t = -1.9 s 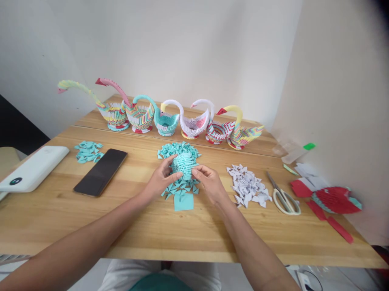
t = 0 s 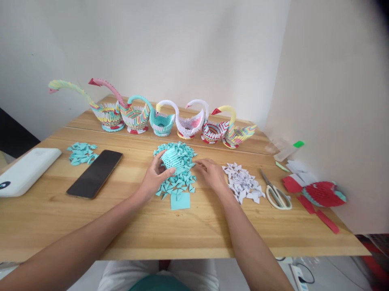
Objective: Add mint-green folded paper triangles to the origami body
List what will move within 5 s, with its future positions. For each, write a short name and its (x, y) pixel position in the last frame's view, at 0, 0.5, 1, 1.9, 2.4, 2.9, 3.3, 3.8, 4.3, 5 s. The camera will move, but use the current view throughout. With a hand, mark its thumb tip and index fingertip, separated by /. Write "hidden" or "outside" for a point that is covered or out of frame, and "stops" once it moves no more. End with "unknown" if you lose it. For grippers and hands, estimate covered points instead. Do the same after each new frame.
mint-green origami body: (171, 158) (172, 160) (172, 160) (174, 162) (175, 164) (177, 165) stops
mint-green folded paper triangle: (193, 164) (193, 170) (196, 166) (195, 170) (193, 169) (192, 169) (191, 167) (191, 168) (190, 170) (188, 171)
left hand: (175, 167)/(166, 151) (175, 168)/(167, 152) (176, 168)/(168, 151) (178, 170)/(170, 153) (178, 171)/(170, 153) (180, 173)/(172, 154) (181, 174)/(173, 153) (175, 167)/(171, 152) (175, 168)/(173, 154) (177, 170)/(175, 154)
right hand: (199, 166)/(194, 163) (196, 171)/(196, 171) (195, 166)/(196, 166) (196, 164)/(194, 167) (195, 164)/(196, 167) (194, 165)/(195, 168) (195, 164)/(194, 169) (193, 165)/(192, 168) (191, 169)/(190, 169) (190, 171)/(191, 171)

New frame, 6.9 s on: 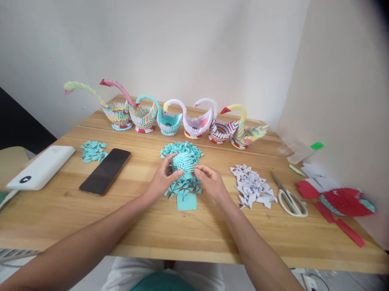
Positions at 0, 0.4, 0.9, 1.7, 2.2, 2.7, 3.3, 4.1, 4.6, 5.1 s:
mint-green origami body: (184, 166) (185, 167) (184, 166) (182, 162) (177, 157) (178, 158) (184, 163) stops
left hand: (183, 170)/(177, 155) (185, 174)/(178, 156) (184, 170)/(178, 154) (185, 170)/(177, 153) (178, 162)/(173, 153) (180, 164)/(176, 152) (184, 170)/(178, 152) stops
right hand: (194, 169)/(191, 170) (192, 171)/(192, 176) (192, 171)/(190, 169) (215, 159)/(213, 157) (202, 179)/(200, 177) (205, 171)/(201, 172) (203, 168)/(204, 170) (203, 168)/(200, 169) (202, 168)/(200, 164) (203, 167)/(199, 169)

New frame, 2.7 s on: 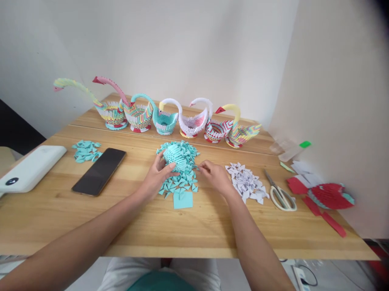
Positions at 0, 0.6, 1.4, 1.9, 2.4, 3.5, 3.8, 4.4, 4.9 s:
mint-green origami body: (174, 157) (180, 161) (180, 160) (181, 161) (181, 161) (182, 164) stops
left hand: (176, 162)/(171, 151) (180, 169)/(174, 151) (180, 167)/(175, 152) (180, 167)/(174, 151) (180, 168)/(175, 152) (183, 173)/(177, 152) stops

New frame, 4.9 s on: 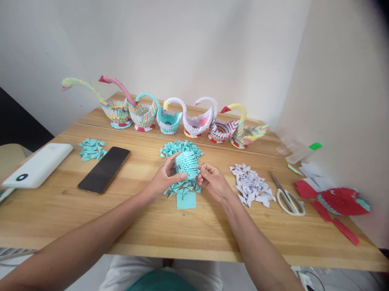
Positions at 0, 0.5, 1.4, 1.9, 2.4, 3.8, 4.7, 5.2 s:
left hand: (188, 174)/(181, 153) (187, 175)/(181, 153) (186, 171)/(180, 153) (186, 172)/(179, 155) (178, 161)/(180, 154) (184, 168)/(182, 162) (184, 170)/(182, 158) (177, 159)/(186, 162)
right hand: (200, 168)/(201, 173) (200, 168)/(201, 175) (196, 168)/(195, 170) (193, 170)/(194, 174) (197, 168)/(194, 161) (191, 174)/(190, 169) (192, 173)/(191, 168) (206, 165)/(207, 152)

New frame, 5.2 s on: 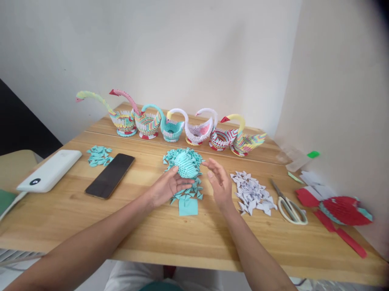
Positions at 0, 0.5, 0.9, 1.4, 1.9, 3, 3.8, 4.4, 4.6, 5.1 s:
mint-green origami body: (186, 165) (186, 168) (193, 171) (187, 170) (187, 175) (188, 172) (187, 170) (186, 168) (183, 168) (180, 165)
left hand: (180, 166)/(188, 169) (175, 164)/(195, 181) (182, 169)/(194, 175) (177, 163)/(190, 171) (178, 165)/(193, 170) (191, 179)/(184, 159) (191, 177)/(181, 160) (185, 172)/(180, 159) (183, 170)/(180, 162) (180, 166)/(178, 163)
right hand: (207, 172)/(208, 159) (197, 184)/(205, 154) (197, 178)/(201, 155) (207, 171)/(201, 159) (198, 178)/(192, 174) (198, 176)/(197, 182) (196, 177)/(194, 172) (210, 167)/(205, 165) (209, 167)/(205, 165) (206, 179)/(202, 179)

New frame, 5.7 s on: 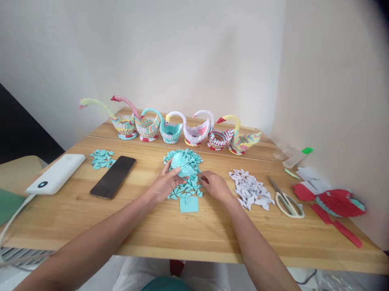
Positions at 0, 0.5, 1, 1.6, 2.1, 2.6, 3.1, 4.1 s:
mint-green origami body: (182, 165) (184, 166) (189, 171) (190, 171) (185, 167) (175, 159) (177, 160) (184, 166)
mint-green folded paper triangle: (200, 179) (204, 169) (201, 172) (199, 174) hidden hidden hidden hidden
mint-green folded paper triangle: hidden hidden hidden hidden hidden hidden (191, 173) (201, 168)
left hand: (182, 168)/(179, 160) (185, 171)/(180, 158) (189, 177)/(183, 160) (190, 178)/(185, 160) (185, 170)/(180, 159) (175, 161)/(171, 161) (176, 162)/(173, 161) (185, 171)/(178, 156)
right hand: (204, 180)/(200, 180) (202, 169)/(201, 166) (204, 171)/(203, 172) (200, 175)/(198, 173) (203, 169)/(201, 166) (197, 172)/(189, 170) (193, 174)/(188, 172) (202, 166)/(202, 168)

